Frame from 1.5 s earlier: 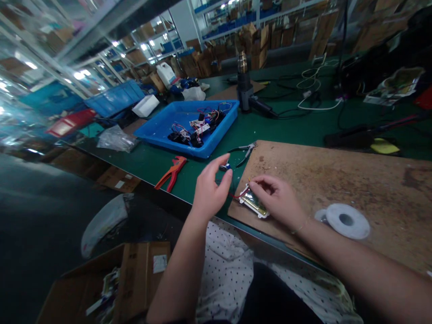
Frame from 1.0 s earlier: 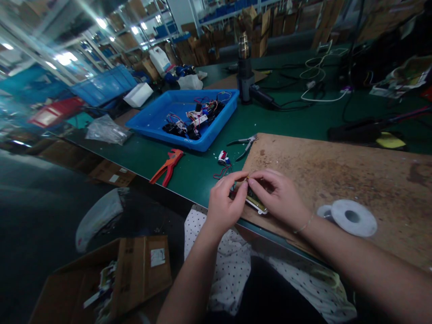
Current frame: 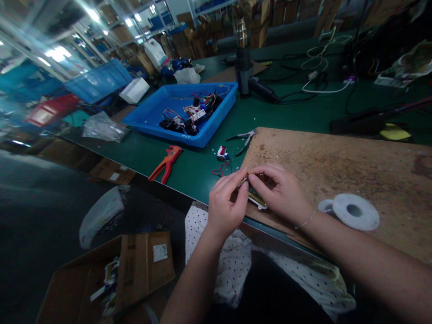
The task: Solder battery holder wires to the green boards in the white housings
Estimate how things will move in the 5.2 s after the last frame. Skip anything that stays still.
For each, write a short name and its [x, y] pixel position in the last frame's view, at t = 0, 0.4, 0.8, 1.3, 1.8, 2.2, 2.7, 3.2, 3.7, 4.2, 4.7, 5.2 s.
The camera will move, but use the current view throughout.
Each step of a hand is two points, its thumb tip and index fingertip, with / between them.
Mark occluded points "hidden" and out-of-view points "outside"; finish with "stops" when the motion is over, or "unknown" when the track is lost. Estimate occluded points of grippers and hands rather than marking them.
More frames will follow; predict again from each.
orange wire stripper: [168, 161] [168, 161] [168, 161] [168, 161] [168, 161] [168, 161] [168, 161] [168, 161] [168, 161] [166, 162] [209, 206] [215, 207]
white housing with green board and wires: [255, 198] [256, 198] [255, 197] [255, 195] [254, 196] [252, 196] [253, 194] [254, 197] [253, 194] [251, 194] [245, 196] [247, 200]
left hand: [247, 185]/[250, 170] [248, 187]/[252, 170] [247, 187]/[248, 172] [242, 183]/[242, 167] [244, 177]/[243, 180] [242, 178]/[240, 186] [236, 173]/[243, 176] [241, 185]/[249, 176] [207, 172]/[204, 158] [163, 159]/[160, 159] [217, 238]/[231, 222] [223, 228]/[232, 227]
right hand: [250, 178]/[247, 179] [251, 177]/[248, 179] [251, 178]/[249, 180] [250, 177]/[248, 179] [248, 181]/[246, 183] [246, 183]/[246, 186] [249, 180]/[248, 184] [249, 180]/[247, 182] [249, 180]/[248, 183] [248, 178]/[247, 179] [245, 185]/[242, 185] [249, 190]/[240, 189]

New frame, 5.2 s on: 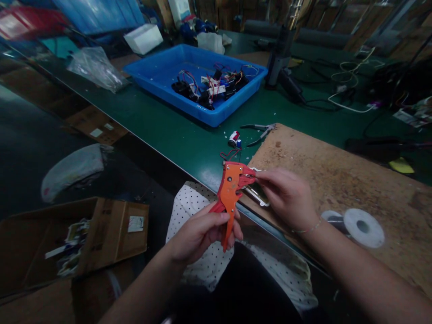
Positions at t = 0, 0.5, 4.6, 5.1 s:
orange wire stripper: [229, 192] [228, 192] [185, 135] [185, 135]
white housing with green board and wires: [257, 193] [258, 194] hidden [315, 147]
white housing with green board and wires: hidden hidden outside [40, 175]
white housing with green board and wires: hidden hidden outside [89, 180]
left hand: [229, 215]/[237, 216] [232, 215]/[233, 226] unknown

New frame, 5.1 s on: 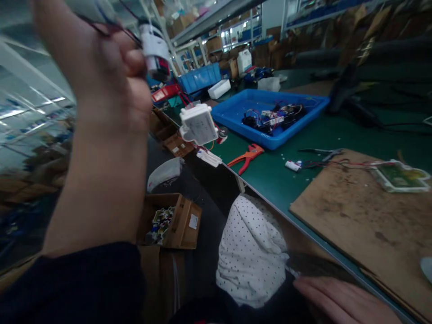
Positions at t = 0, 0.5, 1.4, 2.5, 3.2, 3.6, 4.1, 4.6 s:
white housing with green board and wires: [191, 173] [288, 173] [286, 175] [286, 172] [286, 172] [286, 172] [317, 180] [340, 214]
white housing with green board and wires: [204, 179] [276, 159] [272, 159] stops

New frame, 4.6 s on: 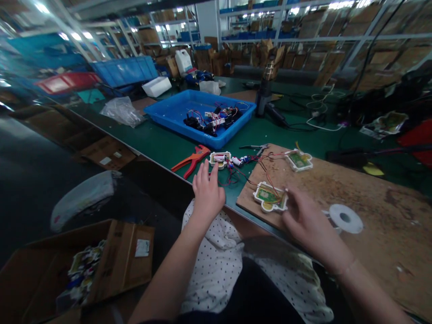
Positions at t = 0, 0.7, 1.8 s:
white housing with green board and wires: [271, 196] [270, 195] [277, 188]
white housing with green board and wires: [219, 158] [229, 158] [238, 155]
left hand: [218, 187]/[218, 164] [227, 156]/[228, 154] [270, 198]/[269, 199]
right hand: [286, 211]/[282, 189] [278, 199]/[273, 195] [273, 199]/[269, 201]

